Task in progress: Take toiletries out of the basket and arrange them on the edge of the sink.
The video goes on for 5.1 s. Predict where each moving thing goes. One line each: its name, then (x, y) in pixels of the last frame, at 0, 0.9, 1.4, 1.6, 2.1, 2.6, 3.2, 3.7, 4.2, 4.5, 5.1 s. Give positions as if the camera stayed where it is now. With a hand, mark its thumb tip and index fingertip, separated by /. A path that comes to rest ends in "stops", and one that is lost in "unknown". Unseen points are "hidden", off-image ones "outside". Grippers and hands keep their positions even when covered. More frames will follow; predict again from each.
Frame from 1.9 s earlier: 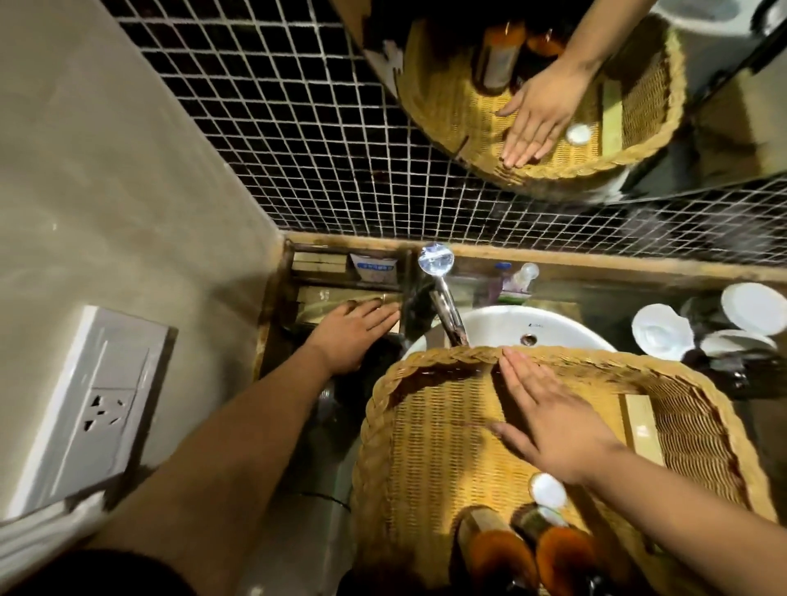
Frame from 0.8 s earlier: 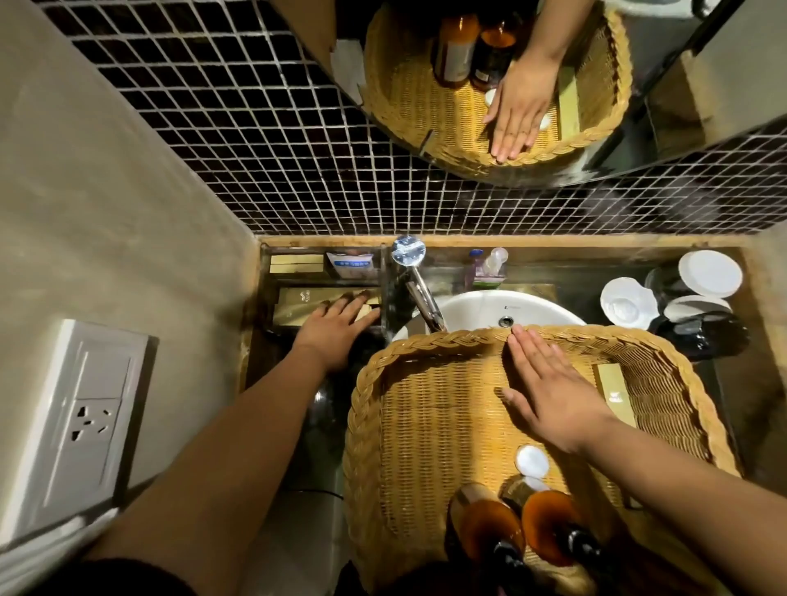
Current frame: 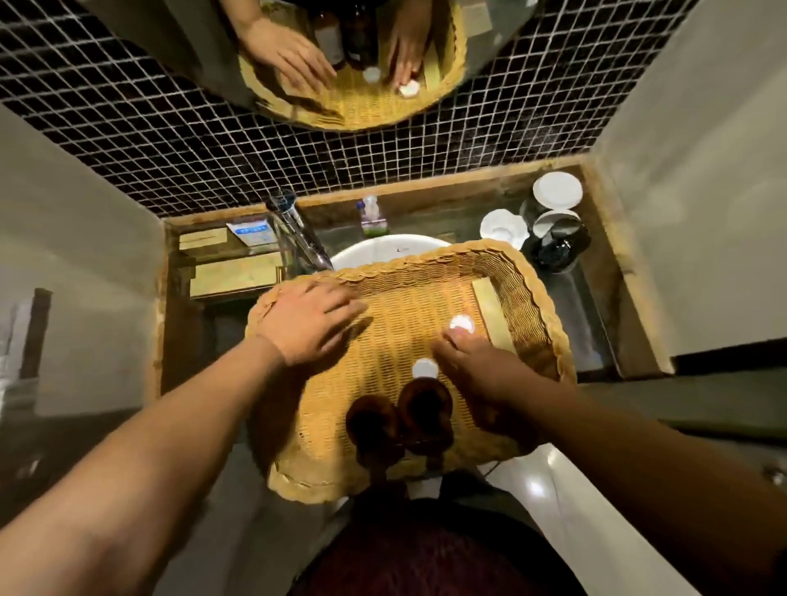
small round white soap: (424, 369) (416, 340) (415, 313) (421, 271) (482, 206) (527, 228) (515, 230) hidden hidden hidden hidden
small round white soap: (461, 324) (459, 329) (458, 331) (471, 295) (530, 231) (565, 254) (569, 254) (570, 256) (513, 220) (499, 217) (500, 227)
left hand: (345, 331)/(362, 302) (409, 348)/(418, 327) (414, 336)/(430, 316) (420, 303)/(440, 277) (474, 238)/(496, 215) (514, 237)/(532, 233) (506, 241)/(520, 234) (506, 239)/(525, 229) (464, 231)/(477, 214) (446, 228)/(458, 217) (445, 234)/(458, 224)
right hand: (451, 368)/(436, 337) (460, 352)/(445, 326) (463, 352)/(452, 331) (471, 320)/(458, 299) (518, 251)/(515, 235) (574, 296)/(562, 267) (583, 288)/(564, 260) (573, 292)/(559, 255) (511, 247)/(499, 220) (508, 236)/(490, 216) (502, 245)/(488, 218)

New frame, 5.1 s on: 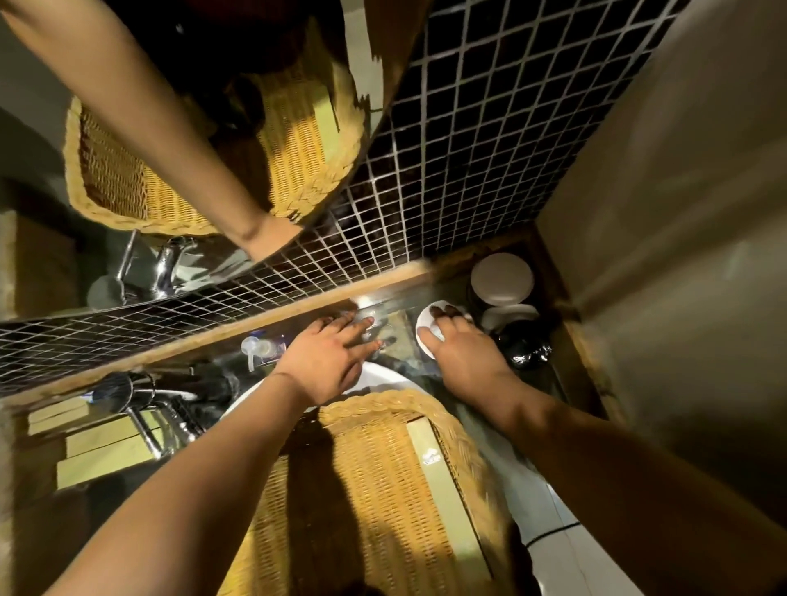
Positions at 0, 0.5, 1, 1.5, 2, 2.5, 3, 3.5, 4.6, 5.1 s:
long pale yellow toiletry box: (449, 501) (449, 501) (449, 501) (453, 527) (436, 525) (309, 514) (300, 525) (131, 495) (84, 475) (114, 460)
left hand: (365, 360)/(384, 335) (358, 351)/(365, 325) (358, 440)/(343, 380) (418, 538)/(454, 486) (418, 530)/(450, 499) (265, 542)/(292, 495) (277, 552)/(276, 503) (86, 534)/(94, 479) (74, 499)/(65, 453) (108, 494)/(89, 444)
right hand: (443, 354)/(421, 319) (447, 360)/(430, 307) (454, 361)/(452, 302) (511, 519)/(531, 430) outside/(619, 542) (357, 558)/(316, 515) (327, 587)/(317, 517) (219, 488)/(131, 476) (124, 433)/(98, 422) (146, 440)/(151, 426)

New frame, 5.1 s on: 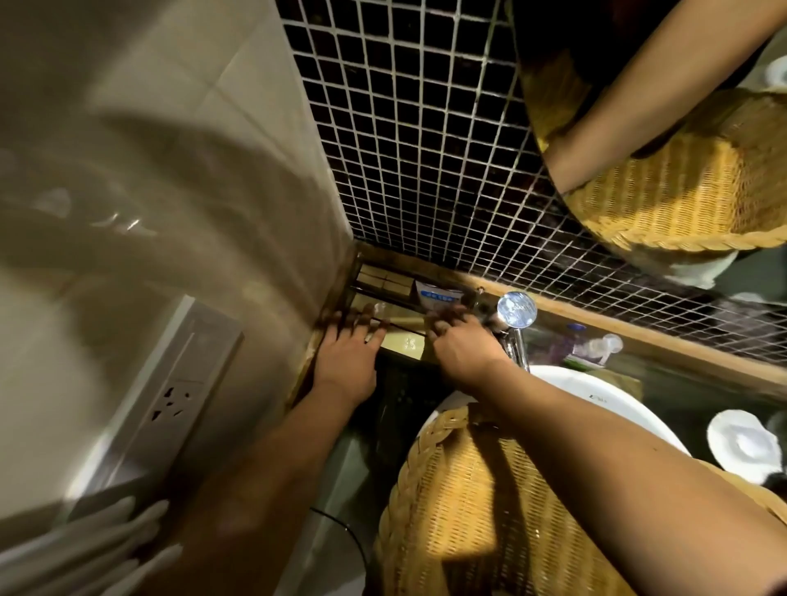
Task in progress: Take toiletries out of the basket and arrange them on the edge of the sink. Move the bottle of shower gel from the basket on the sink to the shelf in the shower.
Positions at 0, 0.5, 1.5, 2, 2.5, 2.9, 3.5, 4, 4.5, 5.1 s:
long pale yellow toiletry box: (396, 342) (396, 340) (399, 361) stops
left hand: (374, 364)/(383, 316) (380, 368)/(384, 314) (410, 365)/(408, 301) (749, 494)/outside unknown
right hand: (441, 348)/(436, 336) (423, 354)/(412, 323) (473, 364)/(477, 303) outside unknown

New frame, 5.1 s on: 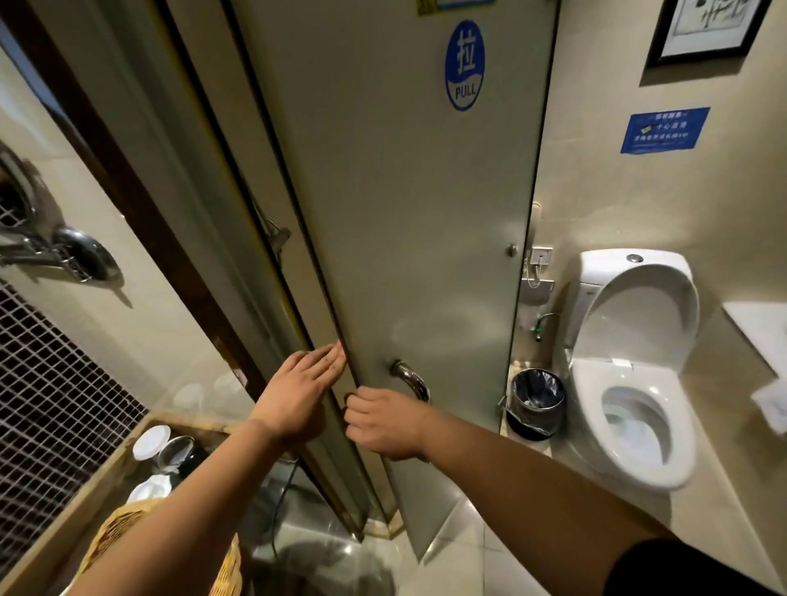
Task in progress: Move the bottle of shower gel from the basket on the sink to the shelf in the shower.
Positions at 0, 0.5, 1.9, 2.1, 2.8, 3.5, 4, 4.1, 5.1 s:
frosted glass shower door: (412, 246) (474, 283) (723, 246) (721, 241) hidden hidden hidden hidden hidden
left hand: (315, 404)/(343, 356) (405, 423)/(427, 394) (680, 411)/(722, 356) (656, 378)/(714, 338) (184, 443)/(173, 409) outside outside outside outside
right hand: (370, 435)/(367, 432) (397, 477)/(406, 431) (705, 417)/(751, 366) (717, 398)/(760, 355) (271, 408)/(282, 342) outside/(36, 574) outside outside outside

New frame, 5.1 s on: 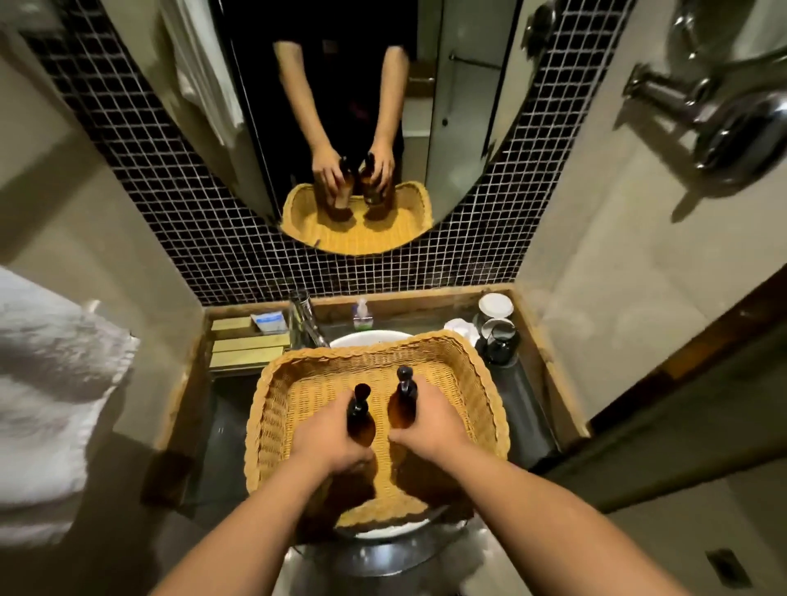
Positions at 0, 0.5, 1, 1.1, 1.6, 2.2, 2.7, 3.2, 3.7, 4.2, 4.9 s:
amber pump bottle with white label: (359, 425) (441, 346) outside outside outside outside outside outside outside outside outside
amber pump bottle with dark label: (403, 410) (546, 353) outside outside outside outside outside outside outside outside outside
left hand: (378, 456)/(356, 399) (485, 342)/(437, 263) outside outside outside outside outside outside outside outside outside
right hand: (384, 436)/(401, 392) (501, 338)/(559, 292) outside outside outside outside outside outside outside outside outside

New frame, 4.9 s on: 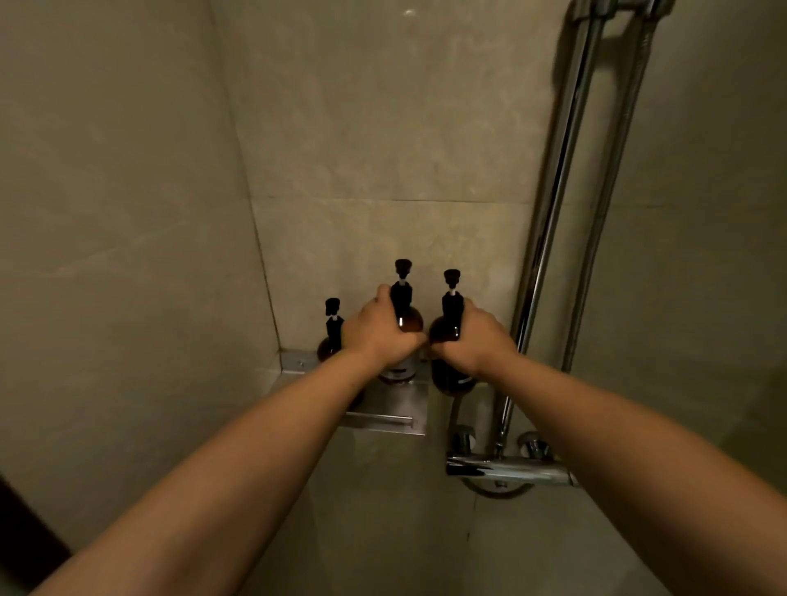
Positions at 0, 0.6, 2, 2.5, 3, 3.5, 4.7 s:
amber pump bottle with white label: (401, 343) (396, 372) (383, 373) (352, 371) (325, 365) stops
amber pump bottle with dark label: (453, 354) (441, 376) (422, 373) (392, 368) (362, 365) stops
amber pump bottle with yellow label: (332, 350) (332, 350) (336, 362) (308, 361) (282, 357) stops
left hand: (427, 334)/(392, 296) (422, 366)/(396, 333) (380, 407)/(392, 348) (343, 407)/(361, 347) (328, 403)/(333, 341) (324, 411)/(331, 340) (344, 398)/(323, 346)
right hand: (422, 349)/(447, 308) (417, 370)/(431, 339) (405, 389)/(429, 340) (375, 386)/(403, 343) (349, 385)/(376, 345) (355, 379)/(376, 332) (364, 400)/(355, 355)

